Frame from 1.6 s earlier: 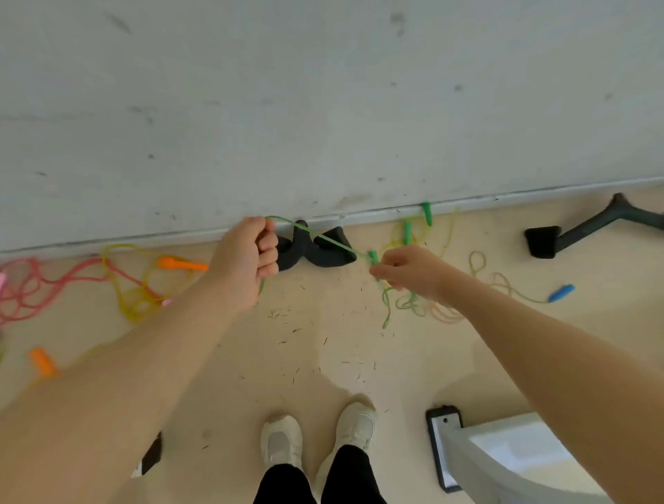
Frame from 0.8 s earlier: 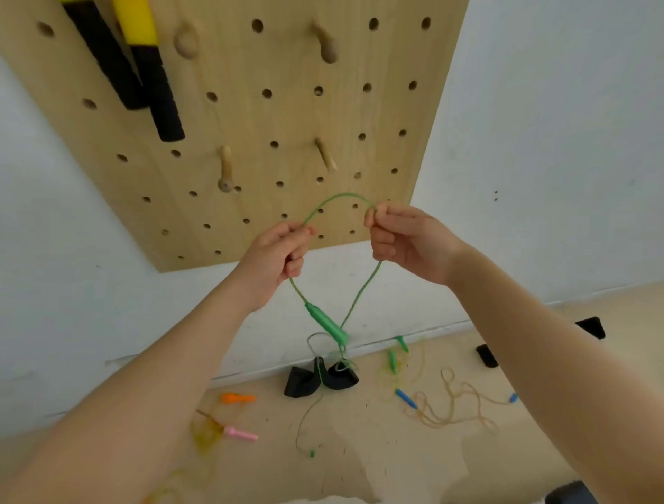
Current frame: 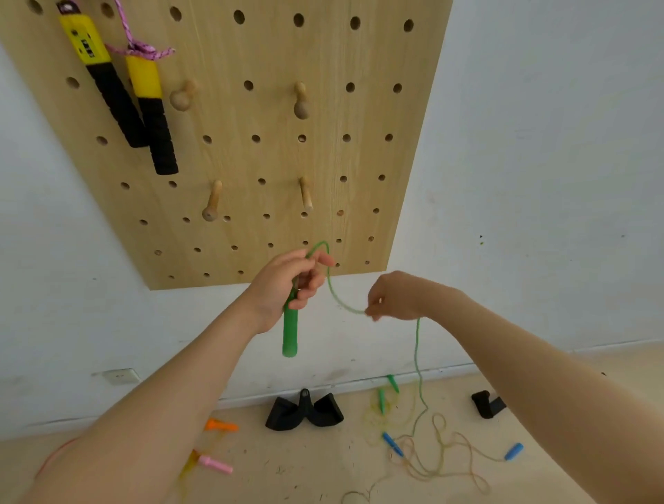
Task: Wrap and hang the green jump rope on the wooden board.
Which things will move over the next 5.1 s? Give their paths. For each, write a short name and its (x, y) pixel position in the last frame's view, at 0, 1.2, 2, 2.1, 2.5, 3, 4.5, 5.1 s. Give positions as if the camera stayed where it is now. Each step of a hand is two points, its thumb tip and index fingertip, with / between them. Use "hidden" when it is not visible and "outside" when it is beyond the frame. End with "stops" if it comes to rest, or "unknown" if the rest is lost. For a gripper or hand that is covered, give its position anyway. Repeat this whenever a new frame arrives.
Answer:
green jump rope: (337, 298) (308, 306) (220, 286) (216, 284) (155, 290) (136, 298) (223, 268) (243, 270)
left hand: (312, 263)/(332, 267) (286, 288)/(300, 299) (202, 251)/(202, 282) (193, 252)/(189, 285) (128, 235)/(161, 223) (129, 244)/(144, 214) (222, 222)/(276, 224) (263, 227)/(269, 204)
right hand: (368, 309)/(378, 320) (310, 282)/(318, 299) (246, 252)/(243, 266) (246, 243)/(241, 258) (246, 250)/(230, 260) (176, 343)/(184, 338) (259, 201)/(263, 219) (270, 287)/(275, 294)

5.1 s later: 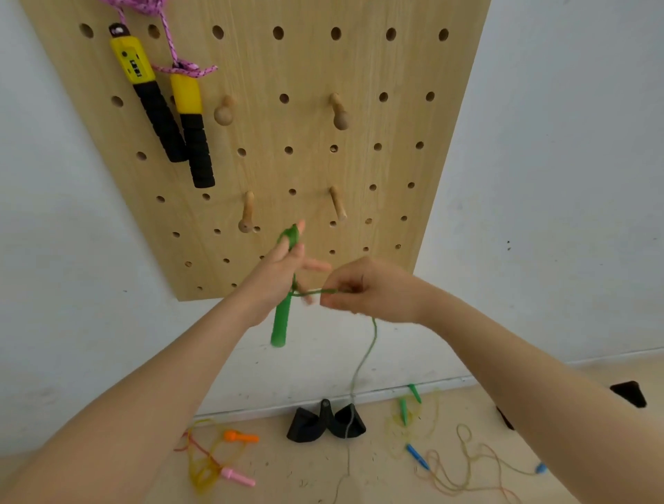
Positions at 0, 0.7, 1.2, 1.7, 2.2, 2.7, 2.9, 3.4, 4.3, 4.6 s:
green jump rope: (289, 283) (320, 266) (387, 290) (332, 291) (372, 263) (400, 271) (403, 260) (376, 299) (396, 308) (407, 285)
left hand: (307, 239)/(310, 216) (322, 217)/(320, 193) (416, 249)/(438, 291) (336, 251)/(327, 234) (395, 220)/(407, 201) (402, 229)/(445, 255) (423, 215)/(456, 228) (388, 264)/(392, 274) (411, 267)/(433, 291) (430, 259)/(446, 248)
right hand: (319, 299)/(323, 306) (349, 312)/(335, 313) (401, 242)/(406, 255) (370, 315)/(371, 324) (379, 282)/(386, 310) (416, 217)/(425, 226) (401, 247)/(410, 276) (403, 295)/(408, 307) (410, 257)/(420, 264) (407, 264)/(407, 291)

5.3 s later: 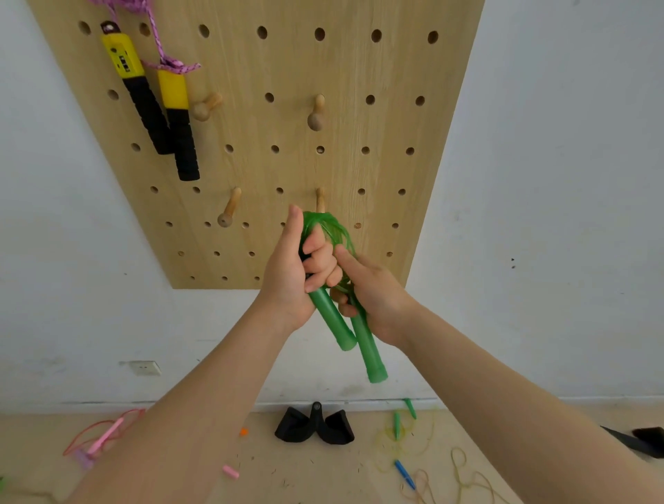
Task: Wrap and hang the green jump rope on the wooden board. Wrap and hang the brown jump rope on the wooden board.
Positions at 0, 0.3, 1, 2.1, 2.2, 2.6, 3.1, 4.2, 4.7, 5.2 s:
green jump rope: (332, 249) (320, 213) (372, 76) (407, 10) (406, 8) (403, 4) (406, 9) hidden hidden hidden
left hand: (295, 205)/(308, 256) (271, 158)/(284, 204) (313, 6)/outside outside outside outside outside (438, 320)/(433, 308) (394, 409)/(394, 406) (377, 446)/(379, 446)
right hand: (333, 247)/(323, 267) (326, 188)/(318, 197) (368, 4)/(348, 16) outside outside outside (380, 18)/outside (477, 337)/(469, 339) (437, 457)/(434, 461) (407, 478)/(408, 475)

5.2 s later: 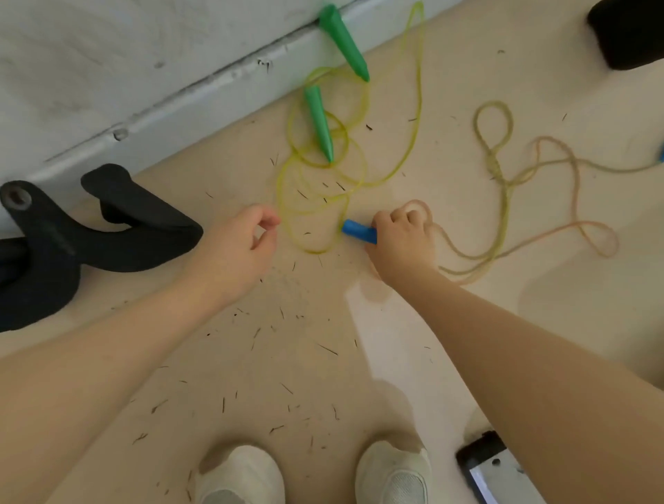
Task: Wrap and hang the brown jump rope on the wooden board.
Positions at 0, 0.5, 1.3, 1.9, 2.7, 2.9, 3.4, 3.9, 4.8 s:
brown jump rope with blue handles: (498, 208) outside hidden hidden hidden hidden hidden hidden hidden

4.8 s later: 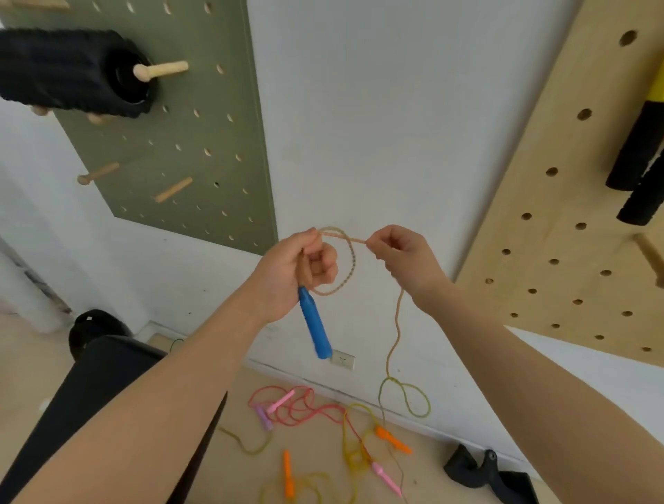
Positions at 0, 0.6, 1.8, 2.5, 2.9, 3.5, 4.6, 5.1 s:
brown jump rope with blue handles: (334, 270) (214, 291) (286, 260) (318, 232) (207, 222) (165, 193) (183, 202) (192, 191)
left hand: (321, 231)/(316, 256) (218, 252)/(219, 269) (278, 214)/(268, 240) (313, 193)/(329, 226) (204, 181)/(221, 187) (148, 159)/(173, 167) (191, 181)/(204, 173) (165, 155)/(205, 166)
right hand: (369, 242)/(369, 250) (216, 259)/(233, 262) (297, 227)/(299, 245) (322, 204)/(325, 210) (231, 265)/(218, 262) (194, 191)/(191, 200) (191, 248)/(183, 247) (216, 199)/(217, 215)

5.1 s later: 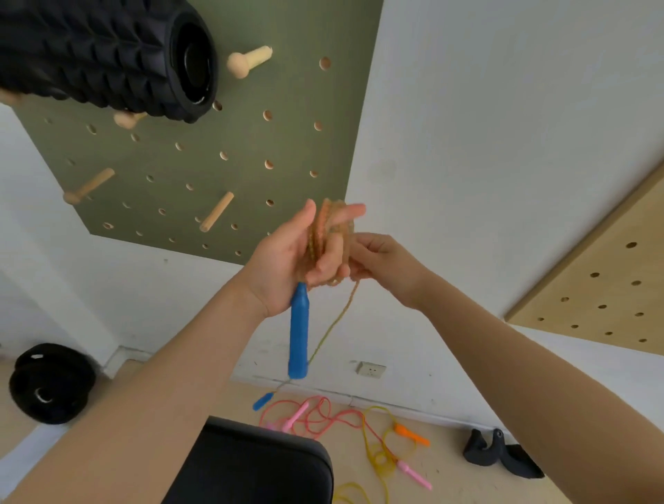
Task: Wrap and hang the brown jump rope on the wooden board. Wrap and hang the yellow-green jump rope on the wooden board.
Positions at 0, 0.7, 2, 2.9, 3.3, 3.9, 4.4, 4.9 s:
brown jump rope with blue handles: (327, 241) (370, 259) (340, 255) (270, 236) (235, 133) (258, 67) (264, 69) (273, 79)
left hand: (322, 203)/(371, 215) (381, 223)/(413, 255) (337, 216)/(357, 223) (268, 199)/(257, 237) (220, 128)/(220, 106) (236, 52)/(240, 48) (248, 84)/(215, 59) (309, 228)/(315, 222)
right hand: (341, 245)/(338, 263) (403, 199)/(411, 217) (359, 291)/(346, 295) (274, 241)/(274, 220) (262, 132)/(262, 114) (281, 55)/(286, 50) (268, 71)/(289, 36) (365, 237)/(360, 245)

